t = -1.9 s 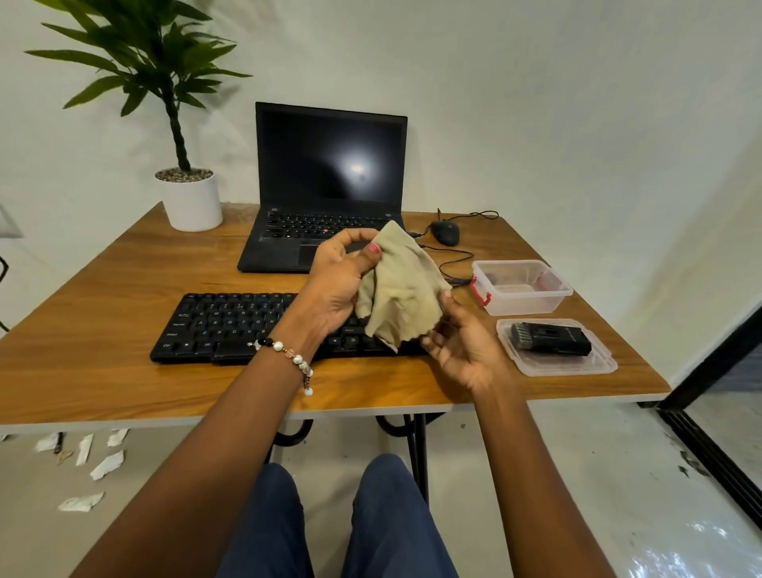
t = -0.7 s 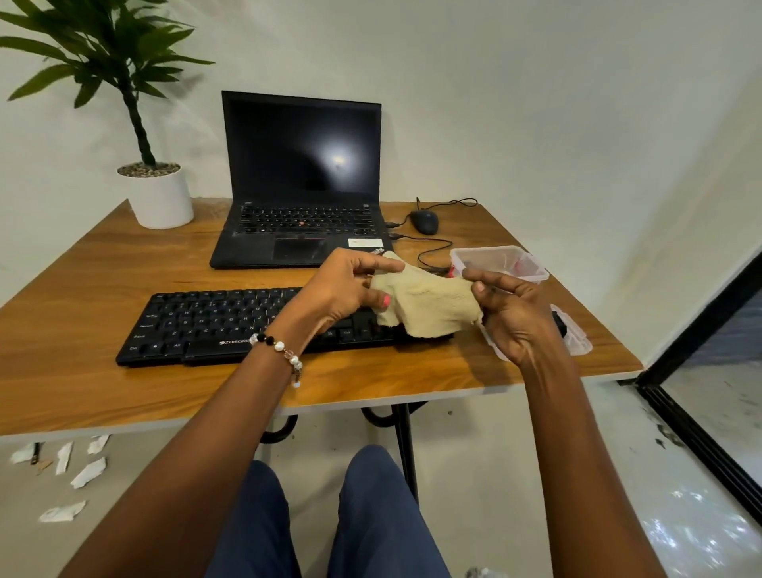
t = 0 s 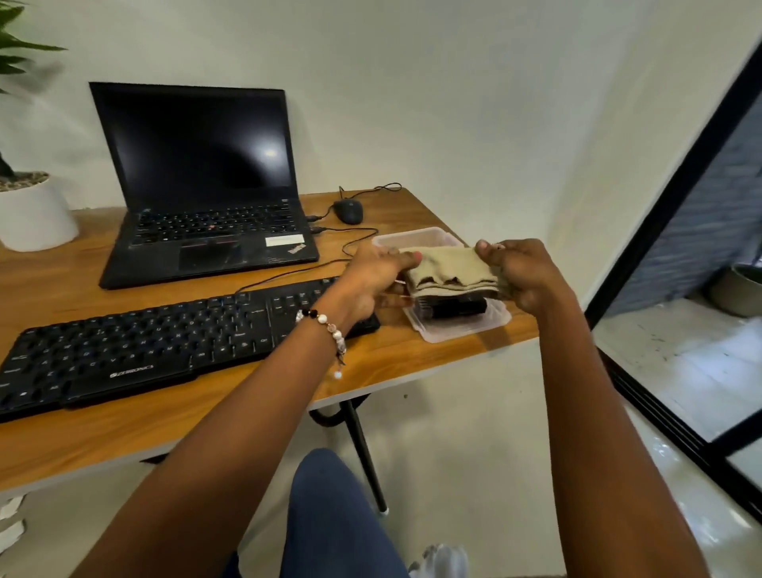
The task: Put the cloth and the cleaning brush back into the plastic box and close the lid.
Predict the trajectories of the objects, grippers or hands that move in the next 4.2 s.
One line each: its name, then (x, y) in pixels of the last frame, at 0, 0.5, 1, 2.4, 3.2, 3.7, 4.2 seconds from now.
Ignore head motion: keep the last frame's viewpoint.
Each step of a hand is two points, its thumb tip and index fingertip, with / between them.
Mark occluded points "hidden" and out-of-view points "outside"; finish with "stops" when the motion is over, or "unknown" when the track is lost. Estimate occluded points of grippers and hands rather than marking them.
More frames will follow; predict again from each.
beige cloth: (452, 271) (443, 295) (469, 291) (469, 291) (447, 293) (444, 262) (415, 252)
black external keyboard: (185, 342) (185, 342) (185, 342) (208, 299) (193, 306) stops
left hand: (420, 261)/(412, 265) (424, 299)/(405, 280) (346, 271)/(346, 264) (184, 332)/(177, 297) (415, 274)/(405, 287) (421, 257)/(410, 258) (404, 243)/(394, 227)
right hand: (475, 244)/(480, 259) (476, 276)/(483, 277) (395, 260)/(396, 255) (262, 315)/(254, 287) (476, 271)/(486, 292) (476, 251)/(481, 248) (434, 242)/(438, 229)

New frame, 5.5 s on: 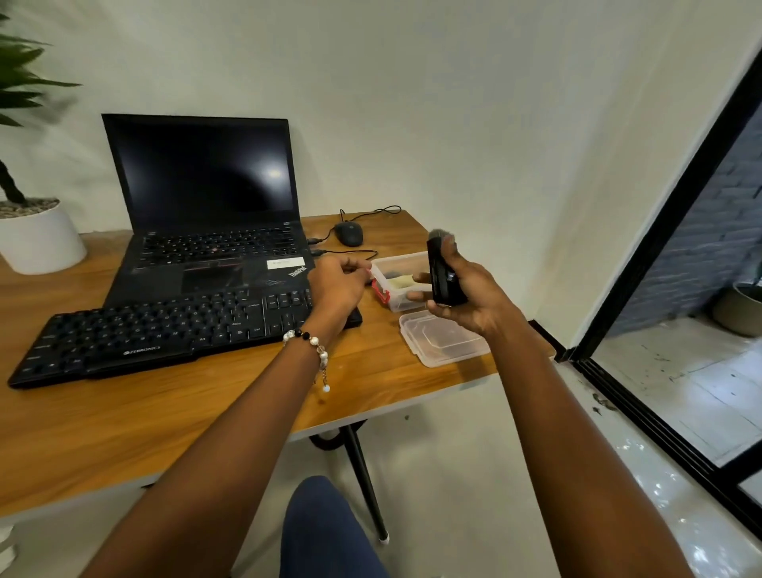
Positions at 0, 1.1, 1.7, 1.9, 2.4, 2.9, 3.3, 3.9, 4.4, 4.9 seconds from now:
black cleaning brush: (444, 269) (407, 255) (416, 276) (416, 276) (416, 276) (416, 276) hidden hidden hidden hidden
clear plastic lid: (446, 336) (446, 336) (446, 336) (446, 336) (445, 297) (414, 242) (412, 257) (414, 261) (418, 266) (419, 265)
left hand: (367, 267)/(371, 262) (381, 267)/(369, 267) (382, 279)/(381, 276) (401, 302)/(391, 305) (397, 283)/(390, 283) (387, 248)/(384, 244) (390, 264)/(378, 254) (394, 268)/(375, 259) (396, 277)/(382, 276) (400, 274)/(382, 276)
right hand: (442, 241)/(424, 261) (410, 273)/(400, 249) (435, 256)/(436, 244) (470, 291)/(482, 286) (480, 273)/(485, 272) (451, 240)/(453, 228) (450, 258)/(444, 242) (458, 259)/(454, 246) (457, 269)/(456, 262) (455, 268)/(458, 267)

